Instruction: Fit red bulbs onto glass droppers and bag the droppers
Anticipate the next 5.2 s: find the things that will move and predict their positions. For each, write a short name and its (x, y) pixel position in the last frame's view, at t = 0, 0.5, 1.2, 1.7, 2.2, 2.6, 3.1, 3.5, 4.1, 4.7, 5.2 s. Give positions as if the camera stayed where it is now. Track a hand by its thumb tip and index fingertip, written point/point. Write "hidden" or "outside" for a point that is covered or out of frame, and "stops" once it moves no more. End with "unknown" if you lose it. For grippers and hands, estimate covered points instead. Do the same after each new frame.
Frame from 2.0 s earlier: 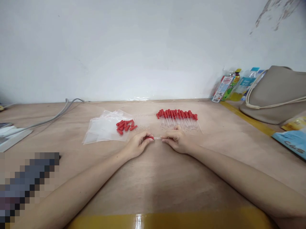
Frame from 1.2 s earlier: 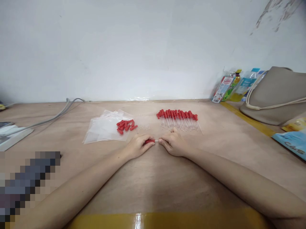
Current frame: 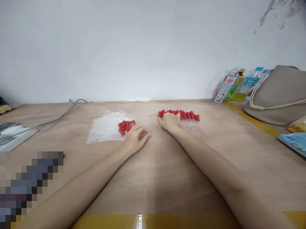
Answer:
red rubber bulb: hidden (133, 126) (141, 129) (149, 136) (150, 137) (151, 141) (150, 141) (150, 141) (166, 115) hidden hidden
clear glass dropper tube: hidden hidden (154, 118) (161, 136) (161, 139) (161, 140) (159, 141) (158, 140) (169, 123) hidden hidden
left hand: (148, 134)/(146, 134) (137, 127)/(134, 128) (141, 130)/(143, 126) (151, 138)/(152, 136) (153, 139)/(153, 139) (154, 143)/(155, 142) (154, 143)/(155, 142) (154, 143)/(156, 142) (151, 138)/(152, 133) (150, 136)/(150, 136) (136, 125)/(135, 125)
right hand: (159, 117)/(163, 120) (151, 121)/(153, 123) (156, 121)/(156, 122) (167, 138)/(163, 137) (164, 140)/(162, 141) (165, 140)/(163, 141) (161, 140)/(162, 143) (159, 139)/(161, 146) (166, 123)/(169, 128) (158, 117)/(162, 120) (151, 123)/(153, 124)

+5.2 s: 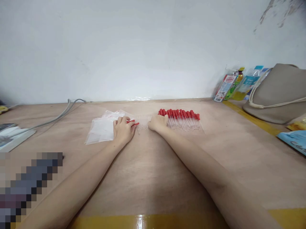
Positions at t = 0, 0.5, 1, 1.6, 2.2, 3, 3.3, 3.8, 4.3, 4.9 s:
red rubber bulb: (135, 124) (145, 129) (150, 134) (152, 139) (152, 140) (166, 115) (155, 112) hidden hidden hidden
clear glass dropper tube: hidden (159, 127) (161, 134) (162, 139) (159, 140) (169, 122) (156, 118) hidden hidden hidden
left hand: (136, 125)/(135, 125) (144, 131)/(146, 127) (153, 136)/(155, 133) (155, 141)/(156, 141) (156, 142)/(157, 142) (153, 139)/(151, 138) (153, 139)/(149, 141) (152, 136)/(146, 138) (128, 122)/(127, 118) (129, 123)/(130, 120)
right hand: (151, 122)/(153, 124) (164, 130)/(161, 129) (167, 137)/(160, 134) (166, 139)/(161, 139) (161, 140)/(160, 142) (168, 118)/(168, 121) (156, 116)/(158, 119) (152, 117)/(155, 120) (147, 121)/(149, 123) (155, 126)/(158, 127)

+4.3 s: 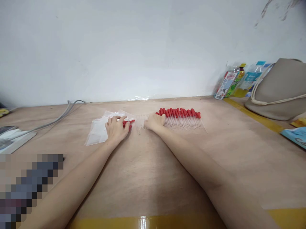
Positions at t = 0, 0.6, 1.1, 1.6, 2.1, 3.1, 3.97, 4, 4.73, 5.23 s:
red rubber bulb: (131, 122) (132, 123) (132, 122) (140, 123) (151, 132) (152, 139) (160, 113) (160, 113) hidden hidden
clear glass dropper tube: hidden (156, 125) (166, 131) (164, 131) (162, 131) (159, 138) (161, 120) (161, 120) hidden hidden
left hand: (128, 122)/(127, 118) (129, 123)/(130, 120) (130, 123)/(131, 123) (141, 125)/(140, 123) (153, 134)/(154, 131) (155, 140)/(157, 139) (151, 136)/(151, 137) (151, 136)/(151, 137) (138, 126)/(137, 122) (134, 125)/(133, 121)
right hand: (147, 121)/(149, 123) (156, 126)/(158, 127) (169, 134)/(167, 132) (169, 132)/(165, 131) (165, 133)/(162, 133) (162, 137)/(163, 139) (160, 116)/(162, 120) (160, 115)/(161, 119) (149, 120)/(152, 123) (156, 125)/(158, 126)

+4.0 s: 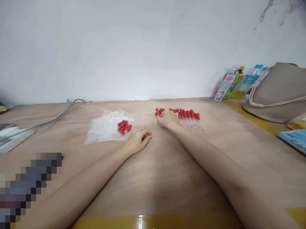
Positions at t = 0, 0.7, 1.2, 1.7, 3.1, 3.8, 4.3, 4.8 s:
clear glass dropper tube: hidden hidden (154, 126) (168, 130) (161, 134) (161, 137) (160, 139) (158, 132)
clear plastic zip bag: (120, 124) (120, 124) (124, 123) hidden (128, 124) stops
left hand: (150, 136)/(151, 137) (138, 126)/(137, 122) (134, 125)/(133, 120) unknown
right hand: (159, 116)/(161, 120) (148, 120)/(152, 123) (155, 125)/(157, 126) (171, 131)/(172, 133) (165, 136)/(161, 134) (164, 137)/(161, 138) (161, 139)/(162, 142) (161, 132)/(159, 135)

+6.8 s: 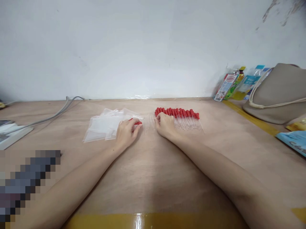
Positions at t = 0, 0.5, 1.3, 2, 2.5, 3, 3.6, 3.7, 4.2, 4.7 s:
red rubber bulb: (139, 123) (143, 128) (149, 134) (150, 139) (149, 136) (166, 108) stops
clear glass dropper tube: (156, 120) (163, 130) (159, 134) (158, 138) (157, 136) (168, 115) hidden hidden hidden hidden
red rubber bulb: hidden hidden hidden hidden hidden hidden (131, 128) (131, 128) (141, 130) (150, 138)
clear glass dropper tube: hidden hidden hidden hidden hidden hidden hidden hidden (156, 124) (160, 134)
left hand: (141, 125)/(140, 124) (147, 130)/(145, 127) (151, 135)/(153, 134) (154, 141)/(154, 140) (152, 138)/(152, 134) (139, 129)/(136, 127) (135, 129)/(135, 127) (133, 129)/(135, 126) (139, 132)/(145, 126) (151, 138)/(152, 138)
right hand: (157, 119)/(157, 120) (167, 133)/(164, 133) (161, 135)/(160, 137) (161, 137)/(160, 139) (159, 135)/(159, 138) (169, 113)/(170, 117) (154, 119)/(156, 121) (153, 120)/(155, 121) (156, 122)/(158, 123) (166, 135)/(161, 134)

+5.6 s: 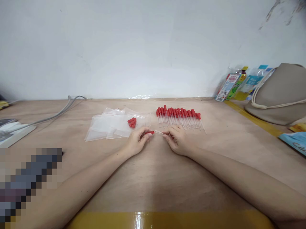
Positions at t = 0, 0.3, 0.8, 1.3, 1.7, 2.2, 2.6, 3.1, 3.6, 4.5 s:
red rubber bulb: (150, 132) (150, 134) (151, 137) (151, 138) (150, 121) (154, 113) (151, 113) stops
clear glass dropper tube: (161, 133) (160, 135) (160, 137) (159, 139) (159, 126) hidden hidden hidden (152, 121) (152, 121)
red rubber bulb: hidden hidden hidden hidden hidden hidden (131, 124) (131, 122) (148, 128) (152, 133)
clear glass dropper tube: hidden hidden hidden hidden hidden hidden hidden (147, 122) (165, 125) (162, 134)
left hand: (151, 134)/(153, 133) (152, 135)/(153, 134) (154, 139)/(155, 138) (154, 140)/(156, 138) (145, 127)/(145, 122) (138, 126)/(135, 123) (135, 125)/(134, 124) (133, 123)/(133, 123) (145, 131)/(149, 127) (154, 135)/(154, 134)
right hand: (165, 136)/(162, 135) (164, 137)/(161, 137) (163, 137)/(161, 138) (160, 138)/(161, 143) (161, 126)/(158, 129) (154, 115)/(157, 117) (151, 117)/(154, 119) (150, 120)/(151, 120) (170, 129)/(166, 128) (167, 138)/(165, 139)

